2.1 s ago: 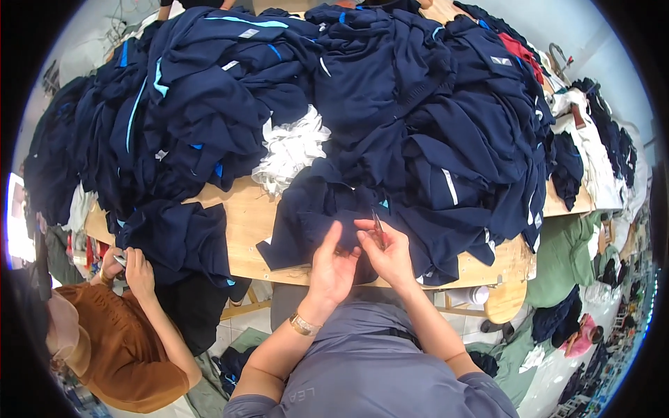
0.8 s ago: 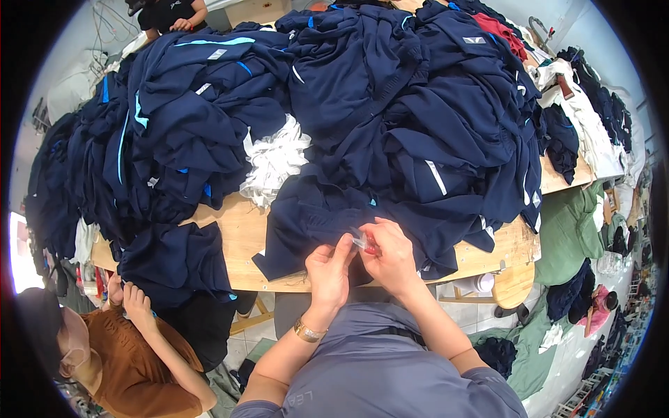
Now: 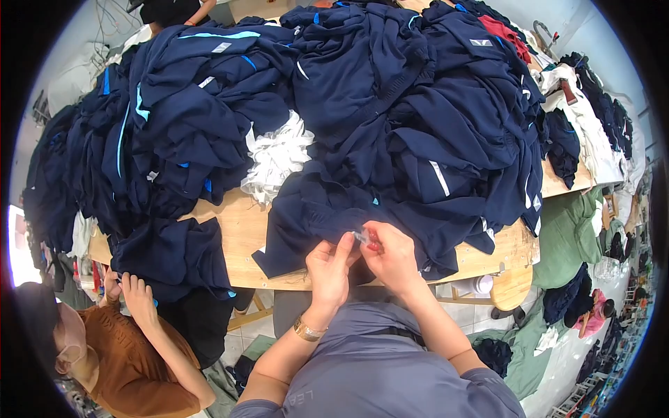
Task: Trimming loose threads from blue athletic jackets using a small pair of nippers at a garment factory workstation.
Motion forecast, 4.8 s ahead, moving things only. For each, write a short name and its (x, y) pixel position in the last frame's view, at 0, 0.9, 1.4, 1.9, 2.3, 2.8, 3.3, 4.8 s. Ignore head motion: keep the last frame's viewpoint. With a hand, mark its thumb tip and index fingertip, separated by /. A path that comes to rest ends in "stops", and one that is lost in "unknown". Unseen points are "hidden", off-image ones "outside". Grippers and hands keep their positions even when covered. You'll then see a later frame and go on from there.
red-handled thread nippers: (367, 240) (376, 241) (378, 235) (373, 236) (373, 235) (375, 234) (392, 224) (380, 228)
left hand: (345, 236)/(350, 241) (328, 228)/(342, 225) (342, 228)/(351, 226) (343, 231)/(349, 226) (345, 233)/(349, 226) (346, 231)/(347, 219) (341, 227)/(349, 218) (340, 233)/(347, 226)
right hand: (365, 239)/(367, 228) (363, 249)/(381, 244) (372, 243)/(382, 247) (364, 244)/(379, 246) (363, 242)/(379, 245) (369, 240)/(379, 244) (380, 230)/(382, 230) (366, 227)/(372, 213)

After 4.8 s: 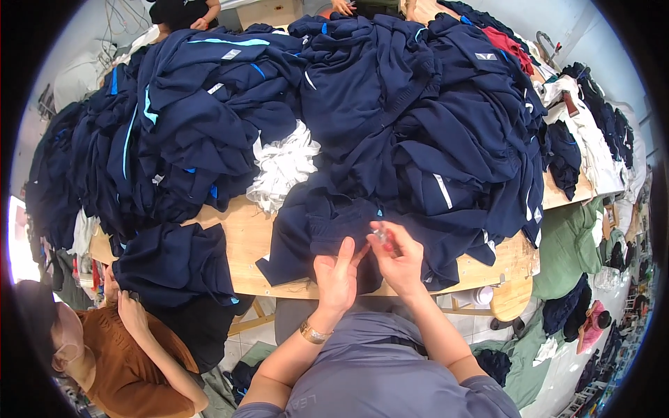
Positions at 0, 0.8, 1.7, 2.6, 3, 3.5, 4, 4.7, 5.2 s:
red-handled thread nippers: (385, 239) (381, 243) (398, 236) (382, 271) (377, 247) (375, 247) (379, 250) hidden hidden
left hand: (346, 243)/(353, 236) (343, 238)/(347, 227) (342, 242)/(350, 230) (339, 237)/(334, 225) (339, 237)/(336, 228) (343, 237)/(341, 231) (340, 236)/(339, 230) (330, 242)/(346, 239) (326, 239)/(345, 244)
right hand: (370, 238)/(377, 224) (374, 250)/(388, 251) (372, 241)/(383, 213) (363, 275)/(369, 270) (363, 255)/(384, 252) (365, 255)/(383, 250) (366, 257)/(388, 253) (350, 264)/(356, 240) (355, 266)/(347, 251)

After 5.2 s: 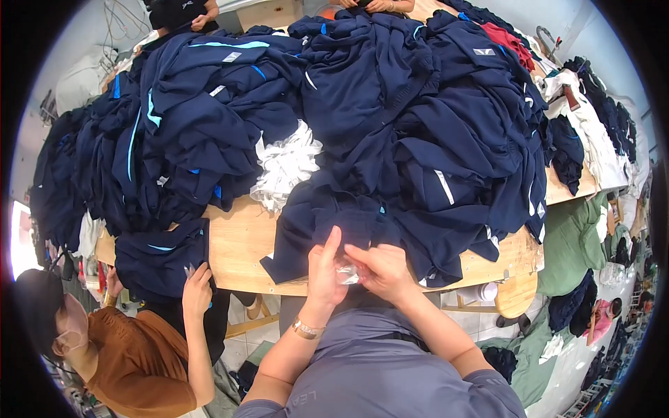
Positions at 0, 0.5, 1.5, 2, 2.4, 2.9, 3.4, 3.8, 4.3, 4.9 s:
navy blue athletic garment: (327, 225) (328, 224) (333, 239) (328, 242) (333, 223) (350, 230) (360, 246) (358, 245) (354, 232) (358, 237)
red-handled thread nippers: hidden (389, 242) (388, 247) (379, 241) (499, 249) (418, 273) (442, 229) (422, 213) (440, 219) (443, 217)
left hand: (328, 236)/(347, 241) (335, 231)/(354, 229) (332, 246)/(311, 242) (276, 232)/(268, 229) (217, 241)/(207, 256) (330, 281)/(322, 259) (348, 218)/(341, 241) (381, 251)/(390, 225) (386, 241)/(371, 267) (381, 278)/(393, 280)
right hand: (357, 263)/(349, 247) (368, 242)/(379, 224) (377, 250)/(379, 248) (370, 262)/(380, 244) (489, 224)/(494, 227) (417, 278)/(417, 254) (431, 233)/(422, 232) (416, 221)/(399, 220) (425, 223)/(416, 220) (430, 220)/(420, 212)

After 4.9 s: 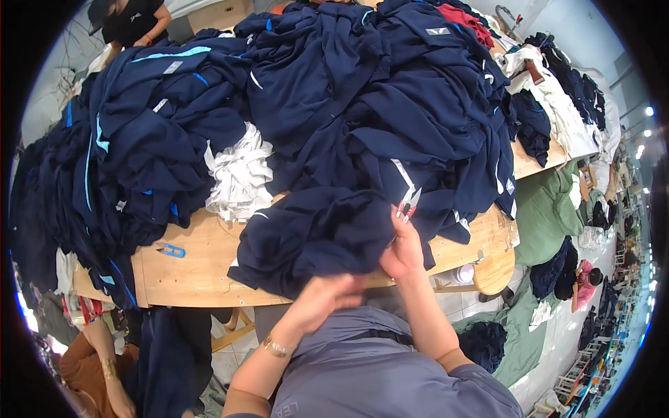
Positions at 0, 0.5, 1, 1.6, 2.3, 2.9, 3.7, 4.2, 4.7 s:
navy blue athletic garment: (319, 238) (319, 244) (313, 246) (305, 249) (306, 251) (307, 253) (308, 252) (303, 258) (308, 247)
red-handled thread nippers: (407, 207) (389, 200) (375, 226) (359, 213) (362, 218) (362, 233) (362, 239) (363, 243) (398, 213)
left hand: (348, 278)/(362, 278) (360, 245)/(358, 221) (352, 254)/(344, 246) (348, 254)/(331, 242) (346, 247)/(338, 238) (331, 232)/(329, 228) (334, 229)/(330, 228) (324, 217)/(323, 217) (301, 288)/(287, 292)
right hand: (393, 211)/(381, 205) (374, 204)/(366, 212) (350, 242)/(355, 234) (351, 228)/(353, 226) (348, 231)/(350, 237) (359, 242)/(379, 236) unknown

